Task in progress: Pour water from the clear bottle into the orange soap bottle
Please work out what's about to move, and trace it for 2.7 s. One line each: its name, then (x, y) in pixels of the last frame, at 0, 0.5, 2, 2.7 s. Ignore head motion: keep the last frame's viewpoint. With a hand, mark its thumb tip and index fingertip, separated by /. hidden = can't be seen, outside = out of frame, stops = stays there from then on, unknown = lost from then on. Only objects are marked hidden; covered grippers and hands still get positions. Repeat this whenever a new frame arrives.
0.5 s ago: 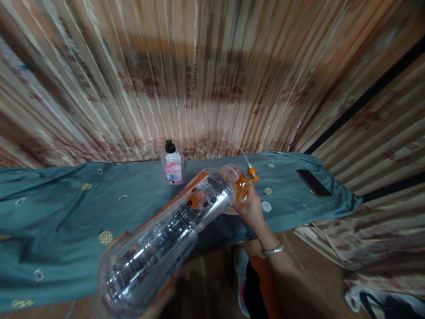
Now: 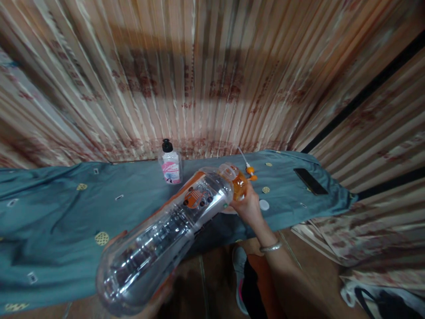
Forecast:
large clear plastic water bottle: (161, 238) (160, 235) (177, 220) (175, 217)

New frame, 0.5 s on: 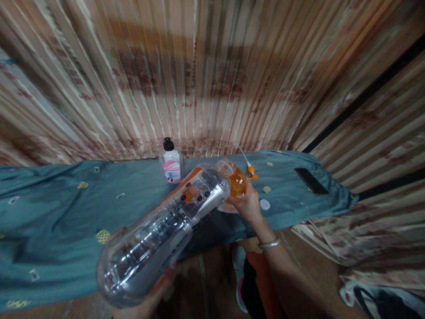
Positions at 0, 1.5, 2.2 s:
large clear plastic water bottle: (161, 233) (178, 219) (176, 216)
left hand: (168, 260)/(135, 241) (174, 242)/(141, 218) (169, 235)/(140, 210)

